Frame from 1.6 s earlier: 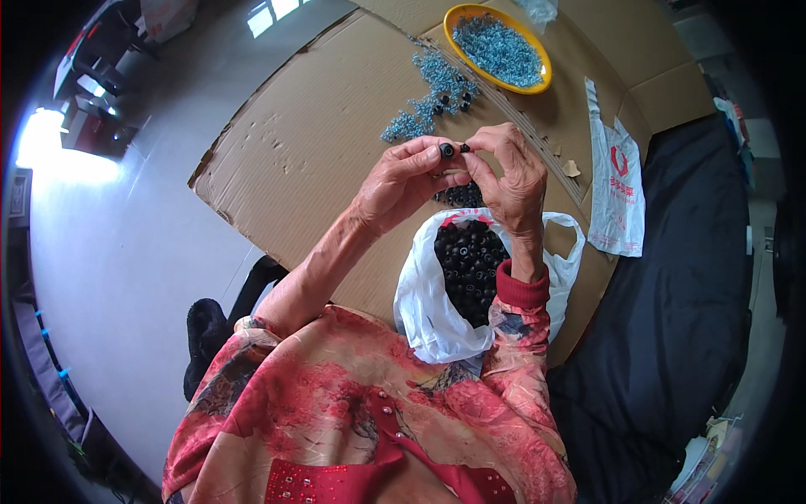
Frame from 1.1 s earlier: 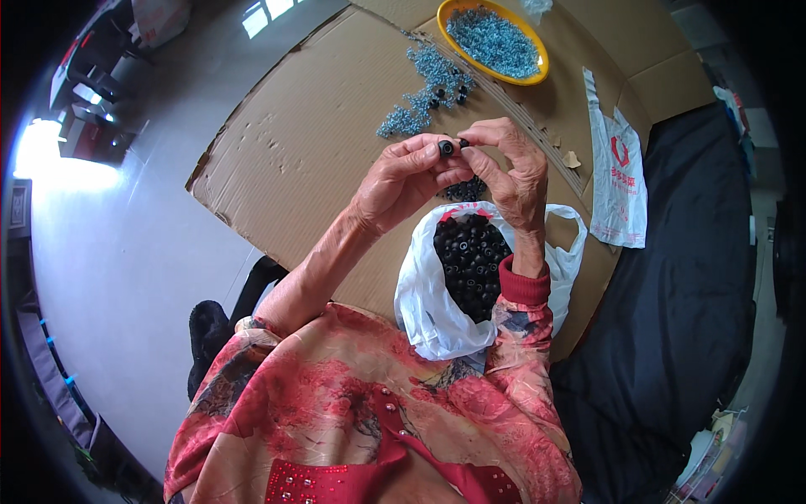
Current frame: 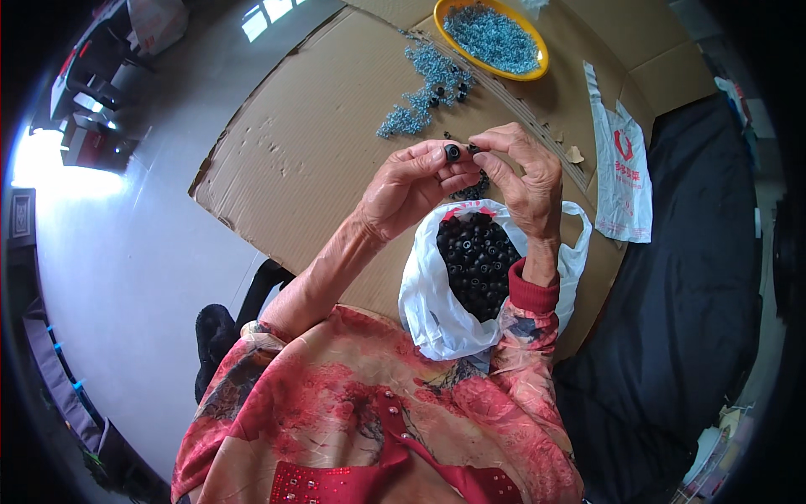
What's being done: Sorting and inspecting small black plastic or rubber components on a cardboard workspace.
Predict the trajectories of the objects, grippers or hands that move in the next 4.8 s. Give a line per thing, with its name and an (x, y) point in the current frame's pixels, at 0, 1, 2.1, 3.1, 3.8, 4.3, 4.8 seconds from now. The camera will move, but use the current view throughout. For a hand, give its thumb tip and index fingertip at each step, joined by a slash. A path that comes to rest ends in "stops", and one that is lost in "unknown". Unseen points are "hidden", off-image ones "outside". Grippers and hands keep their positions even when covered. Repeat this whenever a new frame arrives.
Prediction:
round black plastic cap: (452, 152) (470, 152) (489, 149) (506, 173) hidden hidden hidden
small black plastic insert: (472, 149) (475, 153) (496, 140) hidden hidden hidden hidden
left hand: (437, 148)/(461, 145) (456, 148)/(474, 150) (474, 146)/(493, 144) (492, 169)/(508, 166) (414, 167)/(414, 157) (423, 173)/(426, 156) (424, 175)/(427, 161)
right hand: (479, 157)/(481, 143) (489, 155)/(482, 141) (496, 162)/(506, 141) (507, 183)/(518, 170) (463, 155)/(464, 144) (458, 140)/(459, 139) (459, 148)/(461, 140)

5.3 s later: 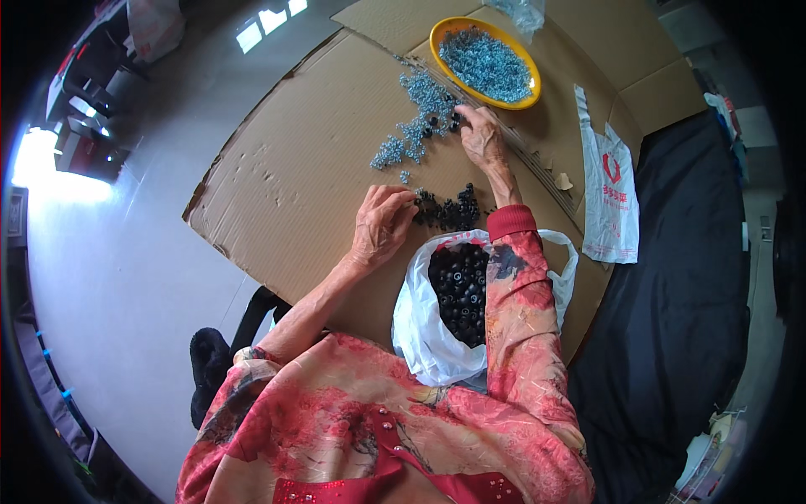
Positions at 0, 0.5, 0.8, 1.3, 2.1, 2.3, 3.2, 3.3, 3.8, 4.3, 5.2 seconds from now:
round black plastic cap: (435, 121) (435, 121) (435, 121) (436, 122) (424, 196) (409, 219) (391, 238) (392, 234) (400, 247) stops
left hand: (412, 210)/(413, 197) (413, 212)/(415, 198) (415, 213)/(416, 200) (415, 213)/(417, 199) (422, 184)/(437, 172) (408, 200)/(428, 191) (390, 228)/(401, 224) (389, 227)/(397, 221) (397, 253)/(398, 244) stops
right hand: (470, 126)/(460, 108) (468, 114)/(457, 102) (460, 109)/(452, 104) (443, 120)/(439, 117) (442, 190)/(445, 182) (431, 213)/(435, 196) (484, 220)/(485, 209) (489, 221)/(491, 212) (529, 198)/(533, 189) (487, 166)/(484, 164) (450, 176)/(446, 172)

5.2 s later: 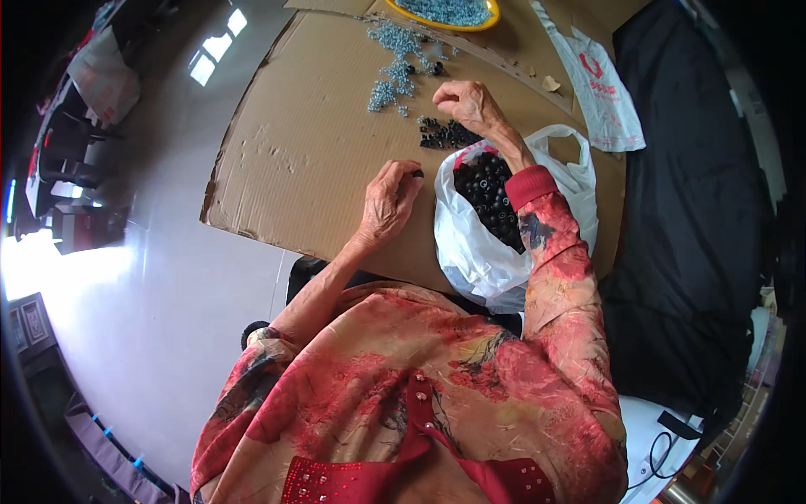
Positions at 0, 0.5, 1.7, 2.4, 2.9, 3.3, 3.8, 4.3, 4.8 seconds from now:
round black plastic cap: (418, 173) (412, 152) (428, 120) (429, 136) (421, 137) (413, 111) (384, 107) stops
left hand: (417, 181)/(416, 170) (410, 159)/(412, 153) (417, 123)/(431, 120) (421, 136)/(432, 136) (410, 136)/(422, 137) (404, 112)/(415, 110) (373, 110)/(386, 104) stops
right hand: (445, 103)/(440, 101) (428, 107)/(425, 107) (436, 117)/(429, 111) (434, 133)/(426, 125) (427, 142)/(421, 129) (448, 85)/(446, 80) (434, 99)/(430, 94) (446, 112)/(444, 109) (436, 125)/(427, 123)

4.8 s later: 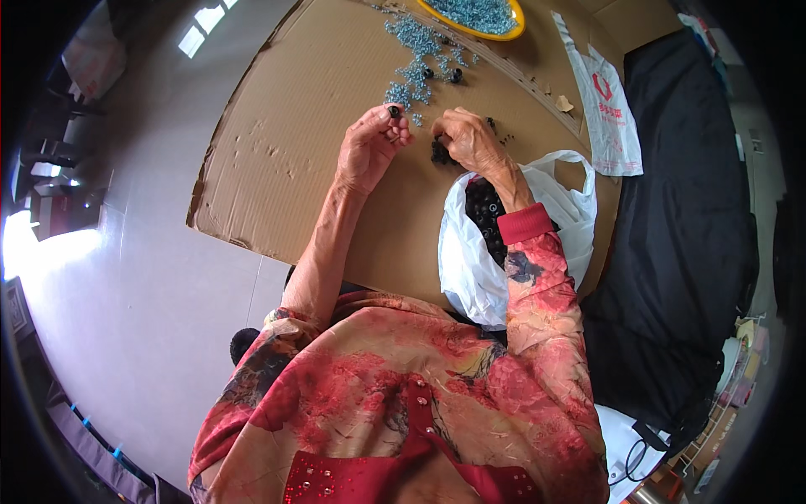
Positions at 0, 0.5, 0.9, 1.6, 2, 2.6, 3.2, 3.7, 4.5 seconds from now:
round black plastic cap: (394, 112) (462, 122) (485, 128) (510, 142) (519, 145) (528, 134) (518, 132) (521, 135) (533, 151)
small black plastic insert: hidden (477, 119) (498, 129) (524, 143) (526, 145) (537, 128) (528, 125) hidden hidden
left hand: (382, 113)/(397, 108) (449, 120)/(465, 118) (471, 125)/(489, 124) (496, 142)/(510, 134) (507, 149)/(517, 137) (512, 134)/(529, 130) (499, 127)/(520, 130) (508, 134)/(526, 131) (522, 143)/(535, 146)
right hand: (446, 134)/(438, 131) (482, 126)/(479, 116) (507, 132)/(507, 125) (528, 151)/(531, 140) (535, 146)/(535, 140) (545, 136)/(544, 125) (537, 132)/(541, 123) (523, 150)/(538, 132) (538, 164)/(547, 152)

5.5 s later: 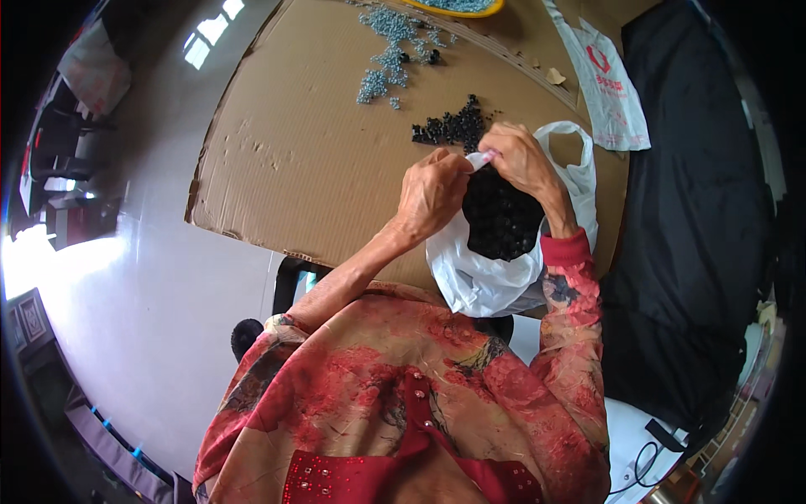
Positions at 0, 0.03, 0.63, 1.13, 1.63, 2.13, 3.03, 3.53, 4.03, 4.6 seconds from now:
white plastic bag of black parts: (497, 232) (498, 232) (498, 230) (502, 231) (485, 221) stops
round black plastic cap: (435, 53) (435, 53) (435, 53) (435, 53) (435, 53) (435, 53) (436, 60) (434, 66) (417, 119) (386, 105)
left hand: (461, 175)/(463, 164) (464, 177)/(467, 168) (460, 204)/(454, 185) (452, 193)/(458, 177) (439, 221)/(462, 209) (397, 145)/(396, 143) (401, 129)/(403, 124) (404, 108)/(401, 96) (421, 128)/(419, 115) (379, 110)/(386, 97)
right hand: (494, 149)/(487, 138) (497, 151)/(490, 143) (516, 173)/(506, 152) (534, 164)/(528, 157) (522, 107)/(518, 98) (429, 91)/(427, 90) (438, 65)/(435, 57) (441, 68)/(434, 67) (428, 115)/(420, 118) (435, 88)/(434, 78)

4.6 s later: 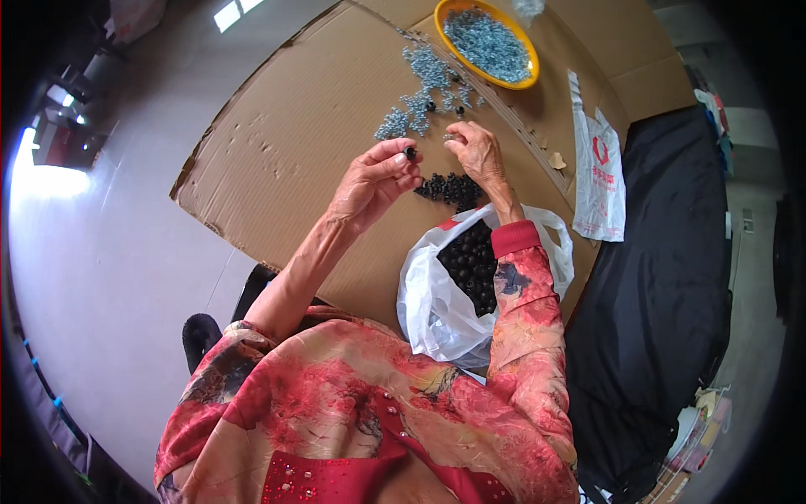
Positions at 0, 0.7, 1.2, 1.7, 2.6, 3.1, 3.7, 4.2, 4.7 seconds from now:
round black plastic cap: (409, 152) (434, 160) (436, 164) (432, 166) (396, 162) (399, 165) (401, 165) (441, 160) (480, 166)
small black plastic insert: hidden hidden hidden hidden hidden hidden (435, 159) (465, 166) (494, 172)
small bluish metal spring: (448, 136) (445, 159) hidden hidden hidden hidden hidden hidden hidden
left hand: (400, 154)/(411, 143) (425, 159)/(431, 150) (429, 165)/(435, 156) (423, 167)/(433, 156) (388, 164)/(396, 161) (390, 167)/(399, 162) (390, 167)/(400, 162) (428, 159)/(442, 153) (465, 161)/(480, 157)
right hand: (450, 143)/(452, 134) (447, 166)/(452, 159) (449, 166)/(453, 162) (440, 175)/(441, 160) (462, 159)/(460, 156) (436, 163)/(439, 161) (441, 161)/(440, 155) (475, 172)/(478, 164) (501, 180)/(505, 175)

